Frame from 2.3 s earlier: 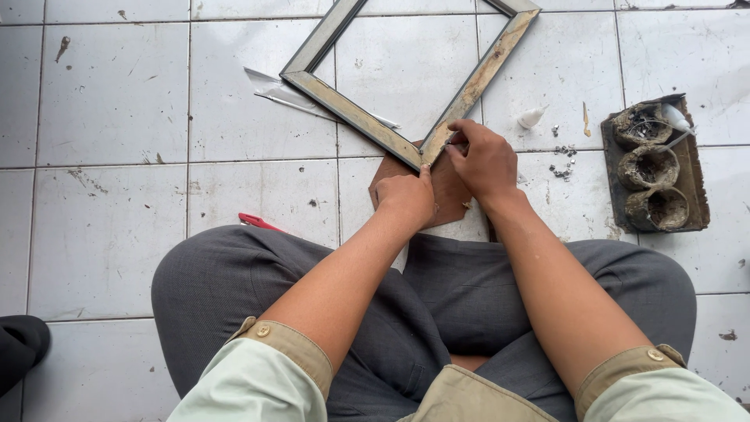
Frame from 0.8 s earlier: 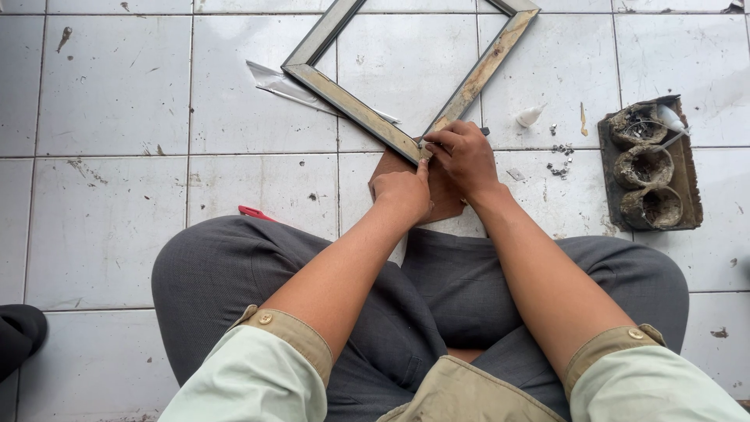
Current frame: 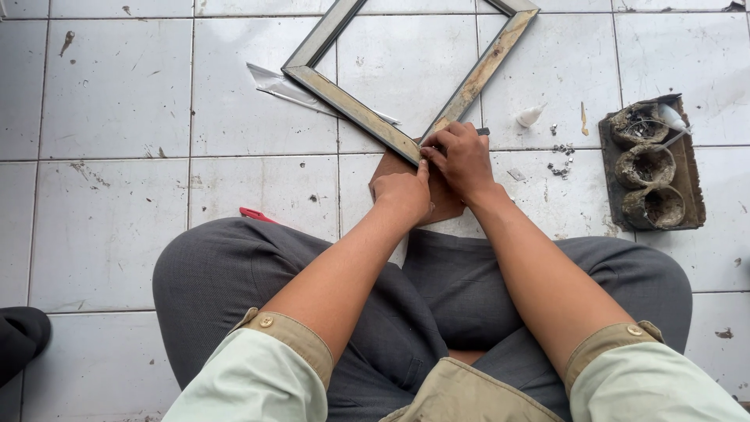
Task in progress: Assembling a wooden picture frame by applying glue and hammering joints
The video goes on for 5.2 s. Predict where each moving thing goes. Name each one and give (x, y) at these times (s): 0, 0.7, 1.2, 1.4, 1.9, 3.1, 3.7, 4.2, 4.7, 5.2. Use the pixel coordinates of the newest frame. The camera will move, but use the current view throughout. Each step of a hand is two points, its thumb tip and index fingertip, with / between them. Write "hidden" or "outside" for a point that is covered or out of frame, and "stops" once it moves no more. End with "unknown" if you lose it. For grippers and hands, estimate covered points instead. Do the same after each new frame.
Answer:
small hammer with wooden handle: (483, 132) (483, 132) (483, 132) (483, 132) (483, 132) (483, 132) (481, 159) (488, 146) (447, 156) (440, 152)
left hand: (420, 196)/(423, 163) (425, 199)/(423, 161) (426, 199)/(423, 162) (430, 201)/(423, 164) (428, 199)/(423, 162) (430, 200)/(423, 164) (413, 156)/(415, 148) (421, 155)/(422, 151) stops
right hand: (425, 148)/(426, 145) (423, 149)/(423, 144) (438, 137)/(440, 128) (427, 151)/(426, 142) (424, 150)/(428, 144) (425, 151)/(424, 144) (467, 165)/(484, 144) (483, 158)/(483, 144) (449, 172)/(447, 141) (443, 172)/(441, 142)

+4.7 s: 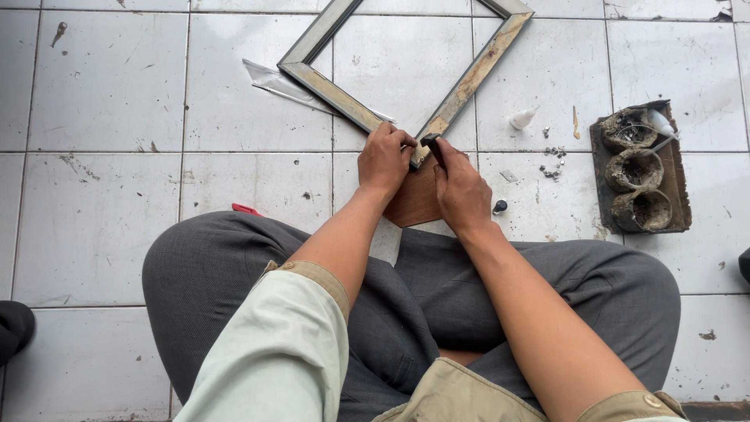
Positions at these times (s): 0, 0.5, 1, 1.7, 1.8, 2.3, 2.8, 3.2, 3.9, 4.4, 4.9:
small hammer with wooden handle: (437, 152) (430, 149) (430, 149) (430, 147) (438, 142) (420, 150) (434, 135) (431, 137) (416, 143) (459, 185) (471, 200)
left hand: (411, 150)/(413, 148) (410, 150)/(412, 148) (411, 150)/(410, 148) (408, 149)/(409, 147) (405, 159)/(408, 151) (402, 182)/(411, 154) (401, 185)/(409, 156) (402, 185)/(408, 156) (403, 185)/(408, 155) (417, 190)/(412, 160) (391, 138)/(390, 132)
right hand: (439, 169)/(437, 137) (434, 168)/(432, 138) (435, 169)/(433, 139) (435, 167)/(436, 138) (442, 163)/(442, 134) (425, 167)/(423, 139) (436, 154)/(439, 122) (432, 157)/(436, 125) (426, 163)/(423, 138) (455, 165)/(469, 178) (604, 132)/(606, 133)

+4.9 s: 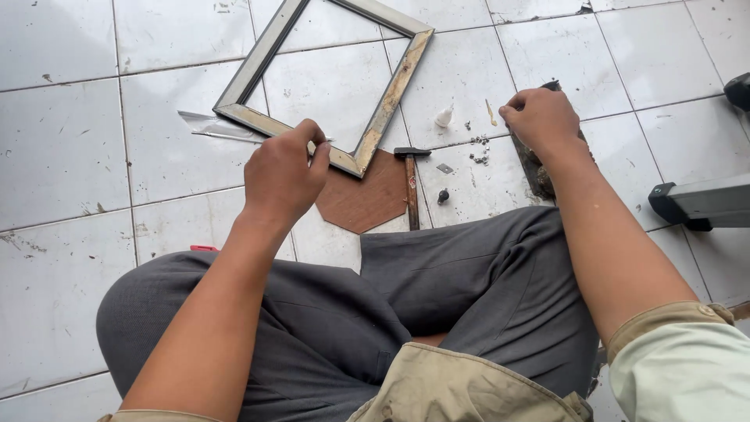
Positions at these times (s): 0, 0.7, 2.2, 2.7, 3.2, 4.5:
left hand: (322, 149)/(321, 145) (345, 217)/(336, 216) (343, 205)/(340, 169) (344, 206)/(340, 171) (344, 203)/(341, 170) (345, 209)/(342, 173)
right hand: (507, 112)/(510, 113) (476, 156)/(479, 156) (363, 161)/(349, 140) (364, 163)/(350, 141) (361, 163)/(353, 156) (399, 183)/(414, 163)

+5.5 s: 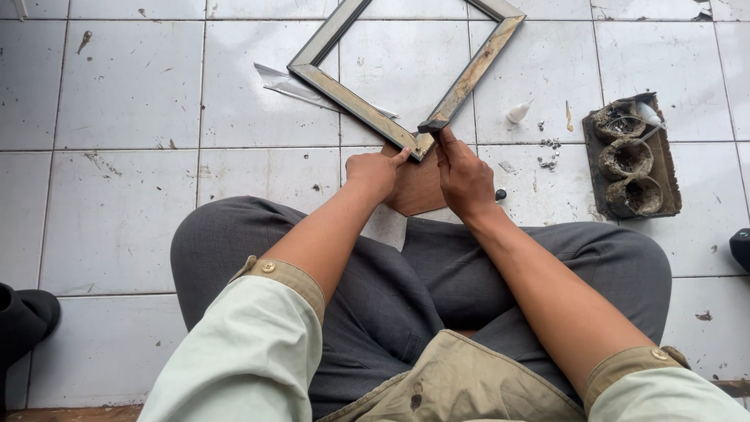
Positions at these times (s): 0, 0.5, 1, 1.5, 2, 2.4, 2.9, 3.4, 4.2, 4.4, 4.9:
wooden picture frame: (407, 49) (407, 49) (407, 49) (407, 49) (407, 49) (407, 49) (407, 49) (410, 44) (461, 28) (443, 30) (408, 26)
small hammer with wooden handle: (436, 134) (425, 147) (444, 128) (424, 141) (425, 141) (442, 164) (451, 194) (460, 196) stops
left hand: (392, 185)/(405, 153) (391, 185)/(405, 152) (394, 192)/(405, 155) (396, 193)/(406, 155) (397, 195)/(406, 154) (406, 193)/(408, 153) (408, 166)/(417, 123) (393, 139)/(421, 119) (337, 11)/outside (333, 30)/(349, 76) (353, 45)/(365, 73)
right hand: (441, 149)/(439, 119) (433, 162)/(429, 139) (445, 144)/(446, 120) (432, 158)/(429, 137) (431, 157)/(429, 137) (448, 175)/(449, 170) (441, 179)/(450, 174) (432, 166)/(437, 175) (524, 104)/(503, 94) (548, 87)/(518, 81) (488, 72)/(467, 84)

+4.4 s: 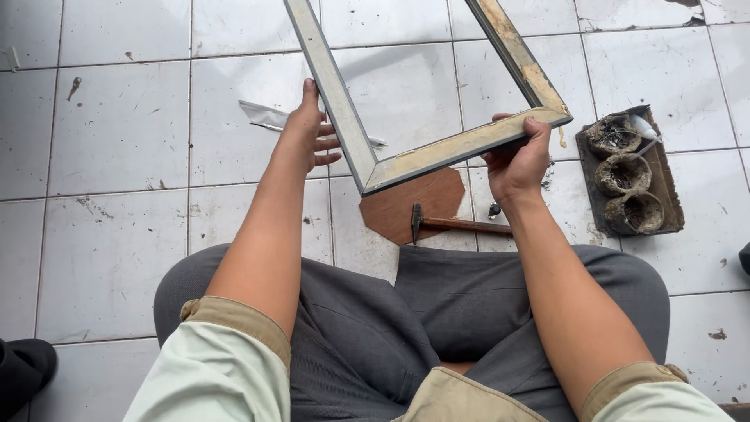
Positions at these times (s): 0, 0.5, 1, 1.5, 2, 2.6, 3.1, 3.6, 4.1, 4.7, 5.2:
wooden picture frame: (422, 64) (386, 63) (374, 78) (371, 86) stops
left hand: (307, 78)/(330, 116) (328, 91)/(345, 115) (342, 126)/(347, 136) (366, 137)/(351, 153) (384, 89)/(391, 134) (406, 224)/(413, 200) (411, 238)/(417, 207) stops
right hand: (529, 121)/(498, 117) (466, 110)/(447, 119) (438, 139)/(437, 142) (440, 151)/(445, 153) (629, 76)/(623, 129) (542, 179)/(541, 180) (492, 174)/(497, 173) (422, 170)/(413, 162) (416, 175)/(404, 149) (443, 176)/(433, 155) (432, 176)/(434, 171)

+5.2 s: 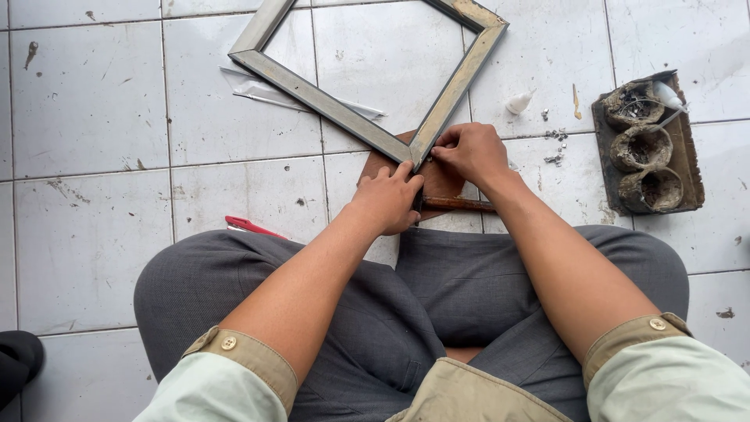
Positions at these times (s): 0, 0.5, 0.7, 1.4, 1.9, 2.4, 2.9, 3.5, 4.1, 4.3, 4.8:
small hammer with wooden handle: (455, 204) (455, 204) (455, 204) (455, 204) (455, 204) (455, 204) (460, 161) (426, 144) (431, 129) (418, 147) (441, 125)
left hand: (417, 217)/(419, 181) (418, 217)/(419, 180) (418, 217)/(419, 180) (418, 216)/(419, 179) (418, 216)/(420, 178) (415, 212)/(415, 177) (399, 203)/(403, 166) (399, 206)/(410, 168) (407, 207)/(413, 169) stops
right hand: (437, 151)/(438, 146) (439, 128)/(433, 123) (422, 140)/(416, 132) (414, 151)/(410, 143) (413, 150)/(409, 142) (437, 180)/(436, 169) (450, 179)/(454, 158) (430, 171)/(426, 147) (435, 155)/(429, 120) (430, 171)/(422, 144) (442, 152)/(441, 122)

